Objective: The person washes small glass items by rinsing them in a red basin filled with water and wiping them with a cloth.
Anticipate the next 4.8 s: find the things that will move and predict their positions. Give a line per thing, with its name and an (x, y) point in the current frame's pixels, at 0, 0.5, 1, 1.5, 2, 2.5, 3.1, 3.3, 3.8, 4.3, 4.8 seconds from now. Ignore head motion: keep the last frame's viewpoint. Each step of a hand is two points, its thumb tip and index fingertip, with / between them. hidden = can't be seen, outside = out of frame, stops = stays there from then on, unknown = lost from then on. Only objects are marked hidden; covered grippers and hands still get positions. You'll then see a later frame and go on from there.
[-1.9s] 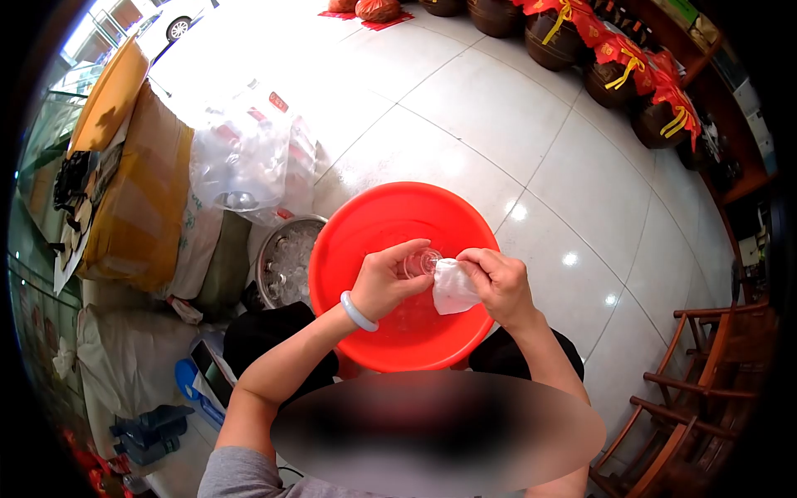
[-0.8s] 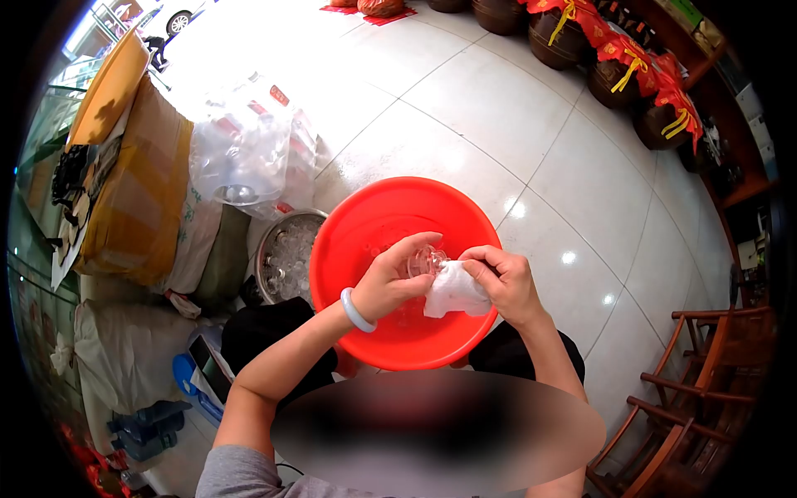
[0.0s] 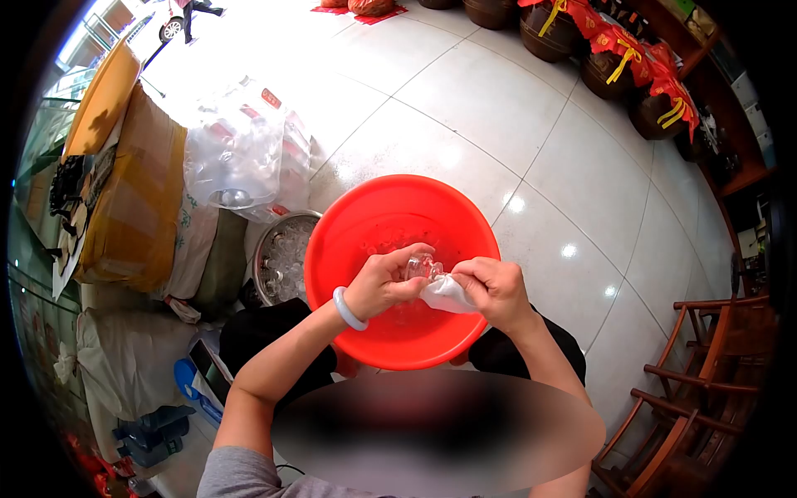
white cloth: (447, 294) (436, 296) (437, 293) (436, 276) (445, 275) (449, 277) (462, 272) (470, 263) (475, 257) stops
small clear glass stopper: (422, 268) (411, 260) (422, 269) (408, 247) (384, 245) (373, 254) hidden hidden hidden hidden hidden
left hand: (421, 283)/(432, 256) (410, 275)/(421, 246) (417, 258)/(431, 275) (408, 248)/(418, 240) (373, 225)/(405, 232) (366, 229)/(402, 252) (406, 279)/(400, 269) (401, 298)/(399, 284) (397, 299)/(397, 293) (398, 296)/(403, 282) (397, 301)/(400, 291)
right hand: (458, 276)/(458, 274) (453, 268)/(446, 270) (450, 278)/(449, 274) (453, 251)/(444, 256) (457, 256)/(456, 255) (460, 259)/(459, 258) (475, 260)/(475, 257) (483, 255)/(485, 251) (488, 251)/(492, 245) stops

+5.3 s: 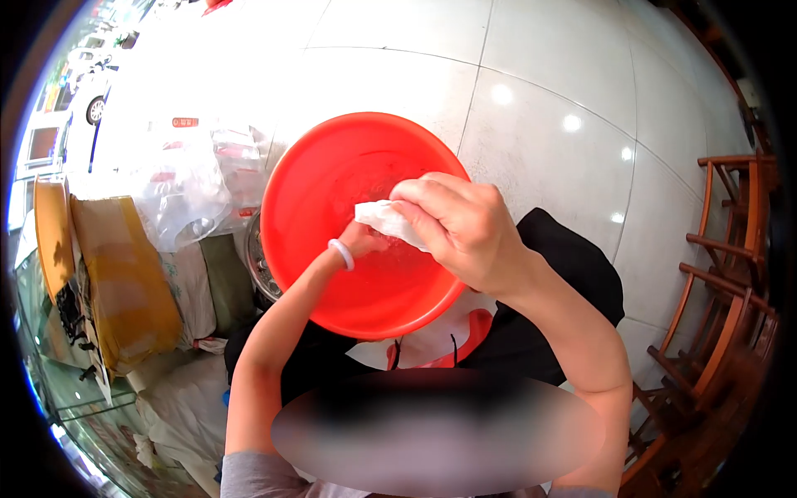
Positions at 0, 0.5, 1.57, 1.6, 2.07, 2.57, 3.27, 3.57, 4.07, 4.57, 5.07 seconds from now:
white cloth: (387, 220) (385, 230) (369, 226) (367, 224) (371, 225) (355, 234) (337, 239) (323, 242) (324, 229) (349, 217) (361, 208)
left hand: (386, 244)/(389, 218) (386, 258)/(384, 236) (373, 280)/(361, 269) (372, 279)/(359, 267) (351, 239)/(366, 268) (351, 247)/(352, 240) (280, 272)/(266, 265) (287, 262)/(270, 252) (260, 212)/(261, 200) (364, 217)/(366, 210) (360, 200)/(377, 196)
right hand: (407, 208)/(405, 198) (392, 239)/(405, 227) (381, 218)/(394, 206) (385, 214)/(391, 201) (390, 215)/(396, 205) (374, 220)/(371, 213) (346, 216)/(340, 213) (330, 222)/(323, 218) (335, 211)/(327, 207) (366, 206)/(361, 194) (380, 194)/(379, 184)

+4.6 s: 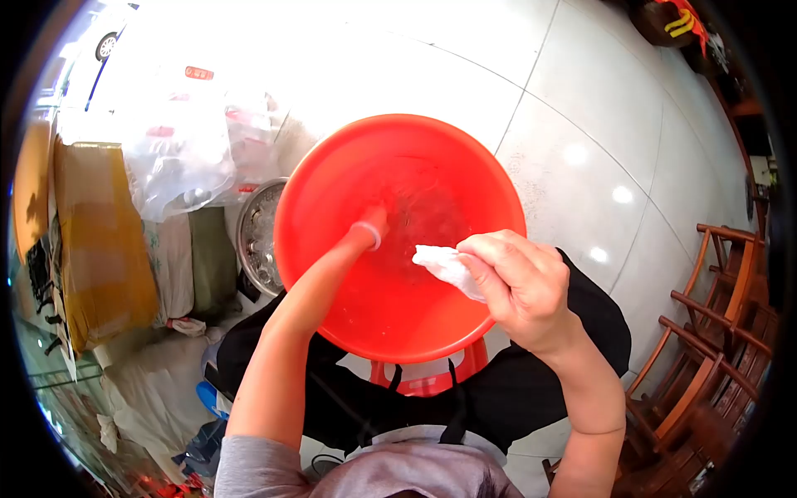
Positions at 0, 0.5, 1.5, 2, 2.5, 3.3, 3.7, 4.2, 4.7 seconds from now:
white cloth: (448, 268) (478, 268) (497, 269) (492, 271) (483, 269) (495, 269) stops
small white plastic cap: hidden hidden hidden (410, 257) (418, 263) (438, 301) (435, 316) (404, 330) (401, 313)
small white plastic cap: hidden (395, 229) (408, 248) (392, 271) (396, 279) (407, 307) (405, 318) (384, 329) (382, 318)
left hand: (379, 219)/(381, 212) (405, 216)/(423, 214) (414, 236)/(422, 238) (398, 243)/(426, 256) (402, 252)/(425, 244) (394, 314)/(442, 267) (385, 331)/(430, 294) (365, 322)/(426, 287) (381, 297)/(419, 297)
right hand: (468, 257)/(473, 247) (501, 256)/(507, 246) (519, 257)/(522, 250) (517, 256)/(520, 250) (509, 252)/(509, 244) (519, 251)/(519, 243) (521, 249)/(521, 241) (521, 253)/(522, 246) (519, 253)/(521, 250)

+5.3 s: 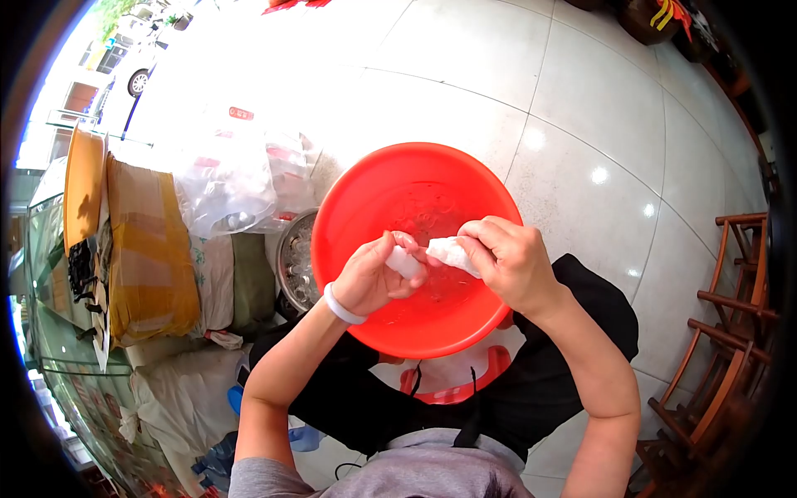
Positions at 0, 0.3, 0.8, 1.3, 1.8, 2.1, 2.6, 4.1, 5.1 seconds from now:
white cloth: (452, 254) (448, 259) (450, 262) (451, 265) (448, 271) (440, 264) (438, 265) (442, 258) (445, 235)
small white plastic cap: (408, 265) (391, 255) (407, 255) (416, 261) (417, 260) (410, 254) (411, 253) hidden hidden
small white plastic cap: (395, 258) (393, 280) (396, 270) (397, 282) hidden hidden hidden hidden hidden
left hand: (389, 234)/(414, 246) (373, 221)/(400, 254) (390, 248)/(416, 240) (402, 259)/(413, 256) (410, 256)/(406, 260) (407, 252)/(398, 257) (405, 253)/(397, 256) (325, 227)/(327, 230) (311, 187)/(312, 179)
right hand: (469, 239)/(471, 236) (460, 248)/(463, 243) (458, 253)/(460, 246) (458, 251)/(459, 247) (455, 257)/(455, 253) (448, 263)/(453, 257) (449, 262)/(450, 256) (458, 232)/(460, 228) (465, 214)/(464, 210)

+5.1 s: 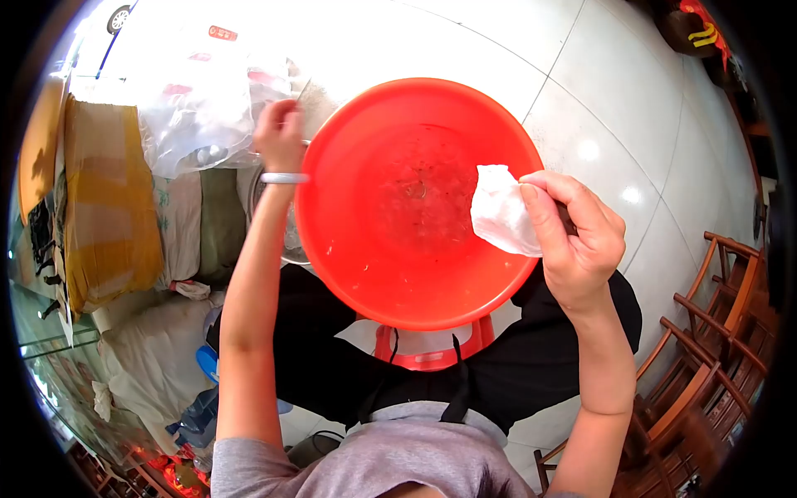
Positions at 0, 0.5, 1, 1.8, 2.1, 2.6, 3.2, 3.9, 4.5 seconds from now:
white cloth: (502, 212) (551, 210) (558, 204) (533, 205) (549, 205) (573, 228) (569, 228) (532, 212) (528, 214)
left hand: (300, 118)/(301, 108) (421, 207)/(417, 207) (487, 220)/(494, 225) (502, 215)/(514, 219) (485, 205)/(496, 212) (447, 204)/(450, 205) (456, 207)/(460, 197) (438, 220)/(440, 188) (423, 219)/(424, 198)
right hand: (532, 191)/(533, 186) (576, 193)/(578, 187) (582, 191)/(583, 184) (563, 187)/(562, 180) (576, 188)/(575, 179) (595, 199)/(592, 194) (594, 206)/(590, 193) (550, 211)/(549, 202) (536, 224)/(542, 211)

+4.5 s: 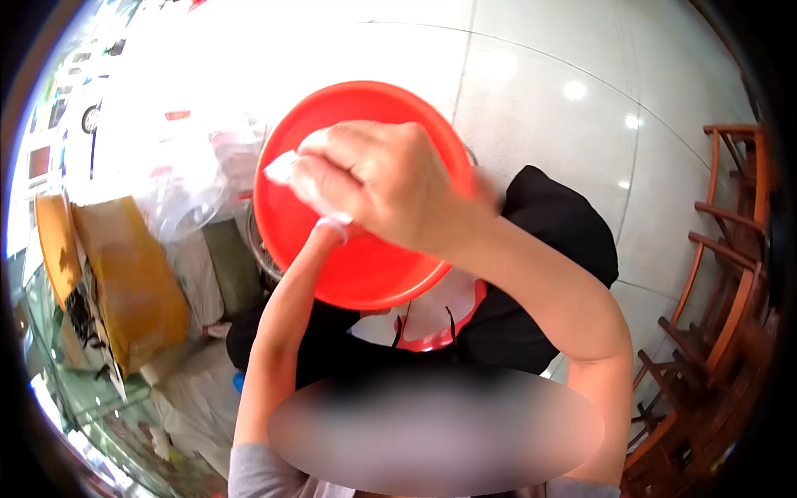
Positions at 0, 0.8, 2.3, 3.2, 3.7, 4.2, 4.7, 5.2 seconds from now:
white cloth: (294, 174) (304, 179) (298, 184) (330, 170) (329, 171) (329, 175) stops
small clear glass stopper: hidden hidden hidden (355, 226) (349, 240) (333, 257) (333, 254) (342, 261)
left hand: (373, 209)/(371, 191) (389, 250)/(391, 237) (350, 179)/(364, 185) (333, 209)/(382, 217) (331, 226)/(359, 217) (313, 253)/(344, 223) (326, 227)/(354, 231) (327, 230)/(359, 240)
right hand: (307, 178)/(313, 166) (318, 178)/(322, 166) (306, 168)/(312, 160) (334, 140)/(335, 130) (337, 142)/(338, 133) (334, 145)/(337, 143) stops

